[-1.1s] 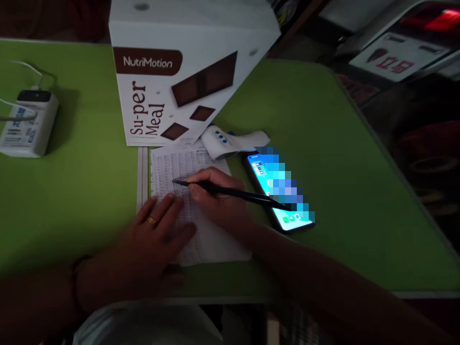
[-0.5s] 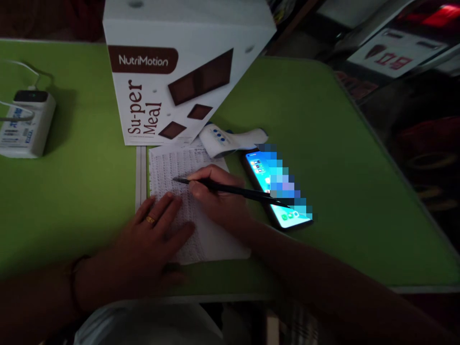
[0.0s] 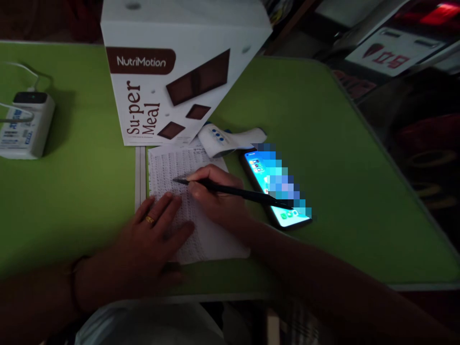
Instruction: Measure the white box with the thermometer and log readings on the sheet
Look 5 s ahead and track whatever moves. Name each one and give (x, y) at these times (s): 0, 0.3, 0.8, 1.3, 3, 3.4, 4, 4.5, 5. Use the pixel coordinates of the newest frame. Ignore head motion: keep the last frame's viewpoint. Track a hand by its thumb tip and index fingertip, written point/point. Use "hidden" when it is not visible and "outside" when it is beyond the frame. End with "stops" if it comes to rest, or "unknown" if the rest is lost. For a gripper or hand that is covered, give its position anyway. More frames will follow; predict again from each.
white NutriMotion box: (173, 80) (173, 80) (173, 80) (173, 80) (168, 81) (160, 95) (170, 97) (175, 96) (174, 95)
white and blue infrared thermometer: (227, 141) (227, 141) (227, 141) (227, 141) (215, 139) hidden (210, 126) (208, 133) (208, 133)
black pen: (230, 191) (231, 191) (232, 189) (234, 191) (197, 234) stops
left hand: (182, 278)/(190, 226) (181, 279)/(190, 226) (181, 279)/(191, 227) (180, 279)/(190, 226) (161, 128)/(141, 87) (149, 120)/(133, 105) (154, 128)/(141, 117) (156, 130)/(142, 114) (158, 128)/(140, 116)
right hand: (192, 183)/(190, 186) (191, 185)/(192, 188) (192, 182)/(194, 187) (192, 184)/(195, 187) (230, 148)/(209, 133) unknown

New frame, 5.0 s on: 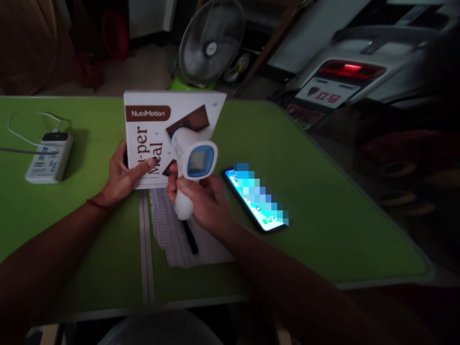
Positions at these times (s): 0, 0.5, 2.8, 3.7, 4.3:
white NutriMotion box: (169, 138) (168, 138) (165, 129) stops
white and blue infrared thermometer: (191, 163) (191, 162) (198, 172) stops
black pen: (188, 233) (188, 233) (213, 198) (218, 204) (215, 197)
left hand: (159, 159)/(146, 150) (159, 159)/(145, 150) (221, 239)/(221, 246) (200, 261)/(197, 218) (198, 263)/(197, 219)
right hand: (172, 175)/(173, 179) (172, 177)/(175, 190) (193, 185)/(194, 176) (187, 198)/(181, 195) (181, 198)/(177, 195)

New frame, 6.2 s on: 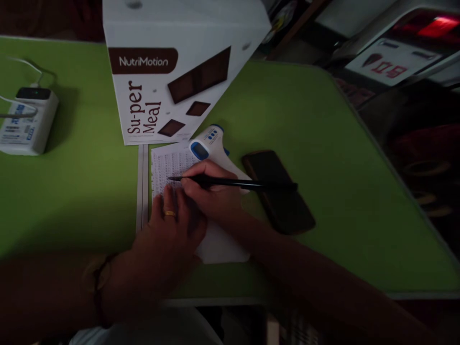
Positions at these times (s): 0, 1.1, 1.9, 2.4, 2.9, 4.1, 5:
left hand: (194, 254)/(201, 207) (194, 254)/(201, 206) (193, 254)/(199, 207) (193, 253)/(200, 206) (194, 253)/(200, 205) (196, 244)/(197, 202) (191, 234)/(195, 203)

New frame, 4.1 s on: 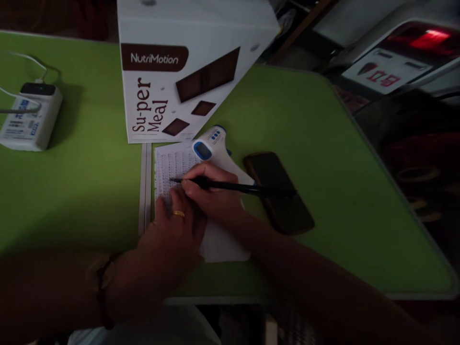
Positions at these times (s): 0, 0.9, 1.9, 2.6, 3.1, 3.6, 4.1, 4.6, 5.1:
black pen: (231, 186) (230, 187) (235, 186) (234, 191) (199, 194) (199, 194) (202, 179) (233, 173) (240, 188)
left hand: (197, 243)/(200, 201) (193, 232)/(197, 202) (192, 235)/(197, 202) (191, 234)/(196, 202) outside/(251, 341) (227, 312)/(184, 265) (242, 297)/(235, 283) (208, 258)/(222, 254) (194, 244)/(204, 232)

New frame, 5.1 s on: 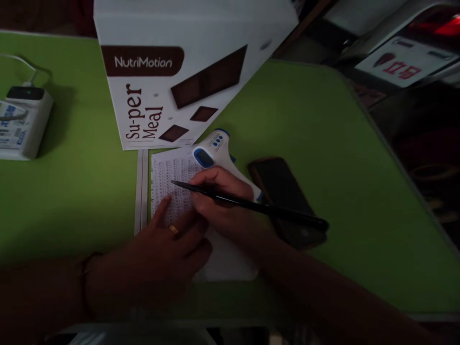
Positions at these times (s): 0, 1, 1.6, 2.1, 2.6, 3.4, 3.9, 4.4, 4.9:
left hand: (193, 261)/(205, 247) (197, 270)/(209, 249) stops
right hand: (192, 192)/(193, 187) (189, 194)/(195, 197) (187, 194)/(193, 200) (185, 194)/(190, 200) (187, 194)/(192, 200) (188, 196)/(192, 202) (189, 194)/(195, 198) (192, 190)/(193, 189) (186, 195)/(190, 198)

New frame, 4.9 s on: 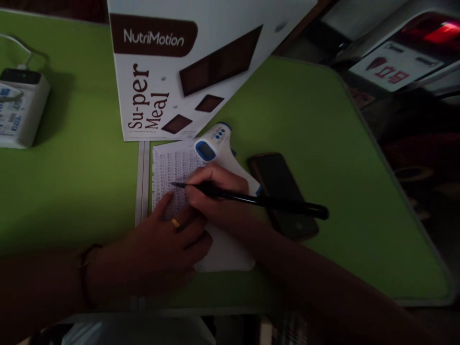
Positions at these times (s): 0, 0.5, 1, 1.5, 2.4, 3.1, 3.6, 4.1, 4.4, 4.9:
white NutriMotion box: (187, 66) (187, 66) (187, 66) (187, 66) (187, 66) (187, 66) (187, 66) (171, 59) (200, 87) (214, 107)
white and blue infrared thermometer: (222, 152) (222, 152) (222, 152) (222, 152) (222, 152) (222, 152) (222, 152) (260, 120) hidden (290, 153)
black pen: (246, 198) (242, 196) (242, 199) (243, 198) (247, 196) (238, 214) (204, 218) stops
right hand: (187, 187)/(191, 190) (186, 188)/(188, 194) (184, 190)/(189, 196) (185, 189)/(190, 195) (190, 187)/(193, 193) (189, 184)/(183, 187) (210, 170)/(222, 148) (233, 160)/(242, 138) unknown

